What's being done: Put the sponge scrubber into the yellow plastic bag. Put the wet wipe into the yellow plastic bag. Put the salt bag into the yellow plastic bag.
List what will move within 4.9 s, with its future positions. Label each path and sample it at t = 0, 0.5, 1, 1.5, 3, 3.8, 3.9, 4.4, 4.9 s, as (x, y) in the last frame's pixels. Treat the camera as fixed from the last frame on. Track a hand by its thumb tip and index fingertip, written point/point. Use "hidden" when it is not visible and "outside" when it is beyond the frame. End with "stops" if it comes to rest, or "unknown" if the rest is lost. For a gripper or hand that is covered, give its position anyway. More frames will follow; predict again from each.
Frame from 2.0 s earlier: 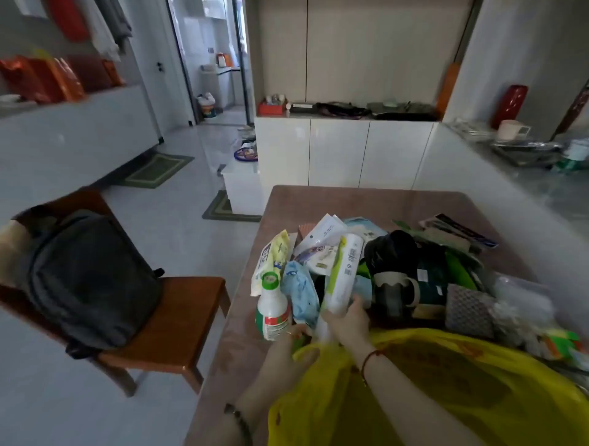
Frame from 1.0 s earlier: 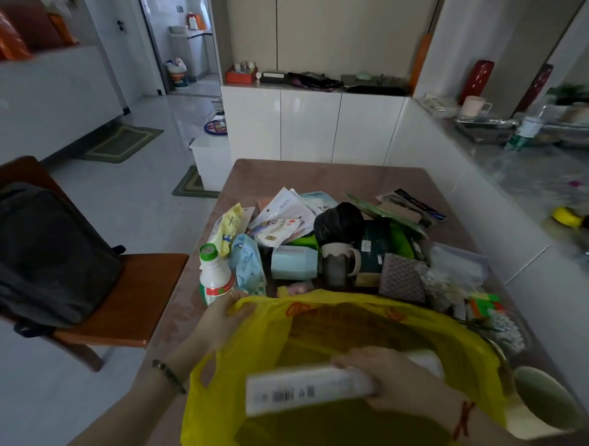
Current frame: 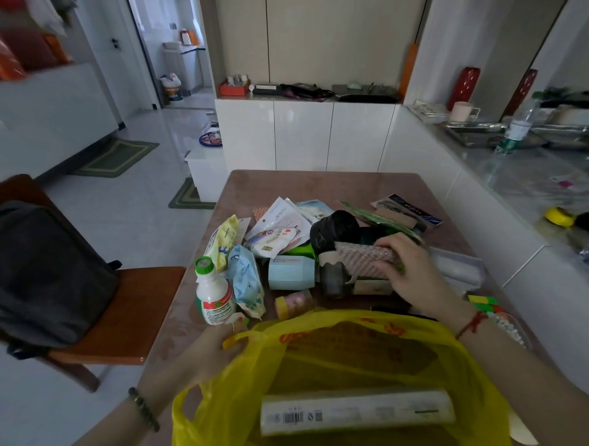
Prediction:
yellow plastic bag: (336, 377) (340, 379) (340, 365) (343, 368) (276, 363) (308, 366) (308, 366) (308, 366) (335, 374)
grey sponge scrubber: (365, 260) (307, 359) (309, 392) stops
light blue wet wipe pack: (246, 280) (246, 280) (243, 273) (257, 280) (316, 353) stops
white salt bag: (271, 242) (271, 242) (271, 242) (271, 242) (269, 241) (267, 209) (278, 204) (395, 299) (399, 359)
left hand: (249, 339)/(257, 327) (238, 330)/(245, 329) (239, 338)/(244, 336) (244, 329)/(244, 332) (240, 317)/(244, 319) (255, 248)/(243, 209) (274, 239)/(247, 199) (384, 308)/(389, 302) (327, 297)/(337, 292)
right hand: (374, 262)/(369, 247) (278, 332)/(273, 324) (233, 281)/(259, 265) (274, 271)/(271, 268) (272, 247)/(285, 248) (292, 193)/(289, 202) (318, 182)/(317, 193) (379, 302)/(395, 282) (386, 357)/(368, 345)

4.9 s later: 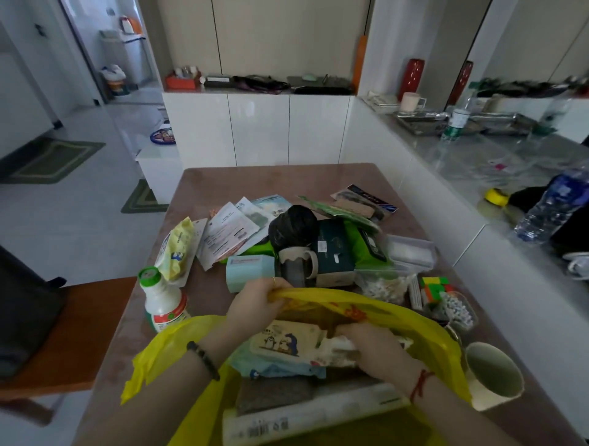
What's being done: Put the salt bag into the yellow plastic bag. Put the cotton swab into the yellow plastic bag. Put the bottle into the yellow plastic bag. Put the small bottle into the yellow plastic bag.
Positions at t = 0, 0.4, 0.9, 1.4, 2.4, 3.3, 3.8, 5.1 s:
yellow plastic bag: (299, 372) (296, 372) (301, 372) (286, 393) (274, 398) (274, 398) (297, 392) (311, 382)
white salt bag: (359, 349) (346, 352) stops
clear bag of cotton swabs: (385, 286) (385, 286) (373, 290) (301, 339) (222, 409) stops
white bottle with green cap: (163, 300) (163, 300) (163, 300) (163, 300) (164, 299) (328, 383) (325, 413) (334, 405)
small bottle with yellow cap: (256, 300) (256, 300) (256, 300) (256, 300) (256, 300) (256, 300) (256, 300) (254, 283)
small green and white case: hidden hidden hidden hidden hidden hidden (181, 339) (174, 295)
left hand: (285, 295)/(296, 290) (303, 310)/(310, 309) (296, 312)/(301, 306) (226, 326)/(225, 319) (173, 281)/(157, 268) (302, 367)/(296, 324) (239, 351)/(233, 334) (186, 307)/(179, 290)
right hand: (348, 348)/(330, 338) (344, 345)/(338, 330) (398, 287)/(394, 285) (322, 309)/(328, 315) (279, 348)/(267, 345) (318, 430)/(318, 357) (329, 444)/(303, 387) (243, 287)/(246, 279)

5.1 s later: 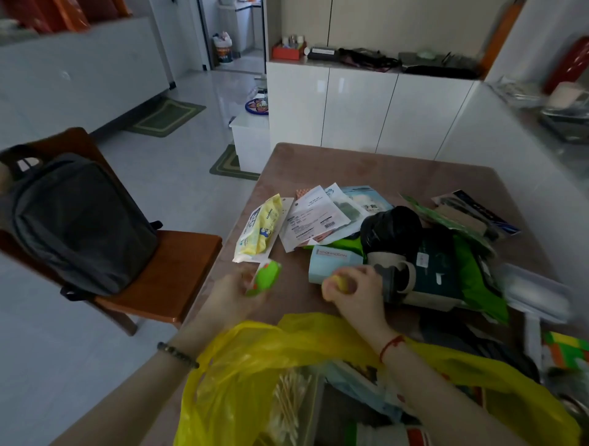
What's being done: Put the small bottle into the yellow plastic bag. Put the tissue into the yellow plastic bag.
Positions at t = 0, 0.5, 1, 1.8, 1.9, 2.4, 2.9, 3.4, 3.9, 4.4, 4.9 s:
yellow plastic bag: (364, 386) (364, 386) (364, 386) (363, 379) (364, 369) (286, 331) (286, 331) (286, 331) (354, 382) (349, 368) (336, 345)
small bottle with yellow cap: (341, 283) (359, 389) (326, 431) (331, 421) stops
small green and white case: (264, 277) (293, 419) (290, 397) (271, 418) stops
yellow and white tissue pack: (259, 227) (259, 227) (259, 227) (259, 227) (259, 227) (257, 223) (257, 229) (304, 221) (352, 424) (280, 357) (277, 361)
left hand: (272, 290)/(266, 271) (293, 435)/(307, 382) (300, 406)/(288, 353) (236, 300)/(233, 301) (248, 309)/(239, 297) (240, 219)/(238, 224) (248, 224)/(254, 237) (294, 203)/(309, 206) (273, 316)/(262, 301) (287, 317)/(283, 308) (262, 219)/(270, 237)
right hand: (329, 284)/(333, 276) (347, 385)/(345, 376) outside/(299, 415) (454, 313)/(440, 308) (431, 318)/(424, 301) (257, 227)/(268, 232) (267, 235)/(264, 235) (323, 247)/(329, 224) (328, 412)/(330, 376) (284, 366)/(288, 374) (339, 211)/(342, 212)

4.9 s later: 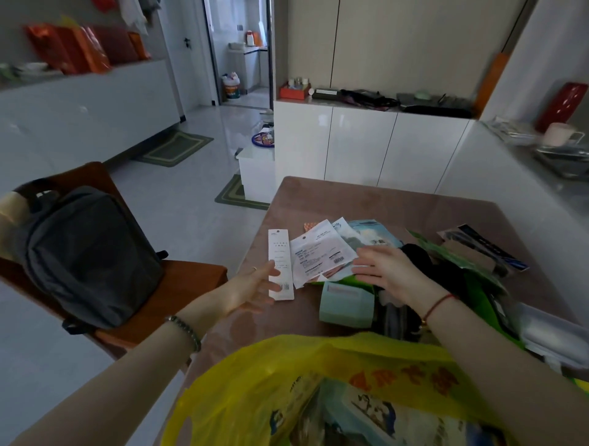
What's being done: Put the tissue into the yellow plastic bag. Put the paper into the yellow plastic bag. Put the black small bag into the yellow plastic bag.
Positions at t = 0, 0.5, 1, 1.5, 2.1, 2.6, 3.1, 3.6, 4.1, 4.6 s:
yellow plastic bag: (341, 395) (341, 395) (341, 395) (370, 444) (375, 441) (362, 412) (362, 412) (384, 431) (366, 421) (349, 409)
flat white paper packets: (326, 252) (322, 254) (330, 223) (428, 300) (358, 428) stops
black garbage bag roll: (421, 265) (421, 265) (421, 265) (421, 265) (421, 265) (421, 265) (397, 267) (488, 315) (484, 444) (488, 443)
left hand: (277, 259)/(283, 276) (287, 264)/(283, 265) (293, 270)/(284, 270) (328, 377)/(330, 345) (339, 352)/(347, 356) (347, 304)/(341, 316) (368, 274)/(370, 276) (420, 373)/(412, 330) (434, 367)/(434, 371) (403, 285)/(403, 297)
right hand: (353, 251)/(355, 251) (331, 250)/(360, 235) (345, 220)/(342, 220) (498, 355)/(454, 306) outside/(376, 439) (483, 314)/(477, 300) (391, 286)/(400, 240) (548, 329)/(489, 278) (512, 438)/(516, 439) (452, 294)/(451, 274)

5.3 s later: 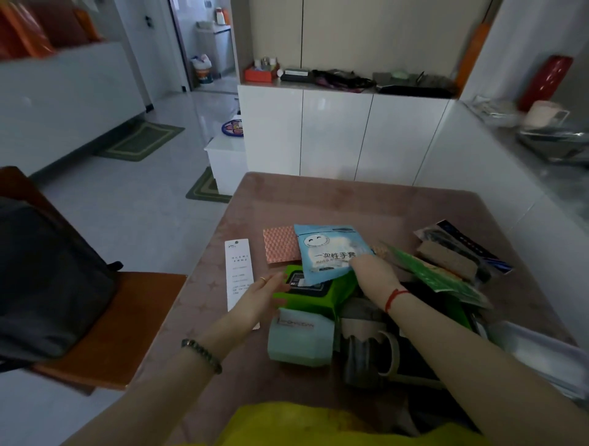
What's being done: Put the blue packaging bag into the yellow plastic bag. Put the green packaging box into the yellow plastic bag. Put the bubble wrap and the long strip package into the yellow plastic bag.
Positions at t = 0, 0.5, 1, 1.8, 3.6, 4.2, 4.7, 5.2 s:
yellow plastic bag: (308, 428) (308, 428) (308, 428) (336, 435) outside (337, 433) stops
blue disposable glove packet: (331, 251) (305, 324) outside outside outside stops
green wipes pack with black lid: (313, 288) (313, 288) (313, 288) (313, 288) outside outside stops
left hand: (285, 272)/(290, 275) (291, 275)/(320, 281) outside/(371, 430) (238, 432)/(254, 427) outside outside/(205, 433) (237, 280)/(222, 279) (250, 287)/(229, 272)
right hand: (362, 265)/(355, 265) (367, 410)/(336, 391) outside outside outside outside (274, 258)/(295, 249) (270, 253)/(293, 247)

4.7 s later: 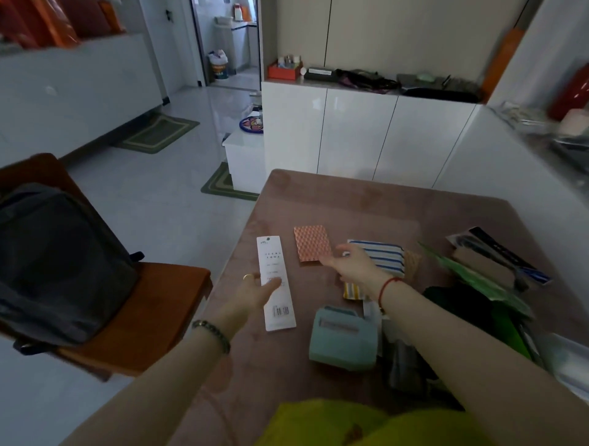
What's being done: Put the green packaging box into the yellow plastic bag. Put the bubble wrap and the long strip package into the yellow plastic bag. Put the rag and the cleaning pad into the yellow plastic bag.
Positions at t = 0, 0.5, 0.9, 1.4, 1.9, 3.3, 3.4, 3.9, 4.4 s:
yellow plastic bag: (368, 426) (368, 426) (368, 426) outside outside hidden hidden (492, 424) (492, 424)
pink bubble-textured pad: (312, 243) (311, 247) (327, 237) outside outside hidden hidden hidden hidden
long white strip package: (275, 281) (279, 280) (289, 258) outside outside hidden hidden hidden hidden
blue and yellow striped rags: (375, 264) (375, 264) (375, 264) (375, 264) (375, 264) (369, 266) (368, 265) (372, 221) (421, 210)
left hand: (280, 277)/(261, 275) (284, 284)/(262, 269) (287, 264)/(288, 259) outside/(217, 415) outside (360, 245)/(343, 259) (361, 251)/(349, 261) (368, 217)/(376, 213) (420, 198)/(417, 198)
right hand: (317, 257)/(334, 249) (303, 251)/(324, 246) (313, 243)/(308, 235) unknown

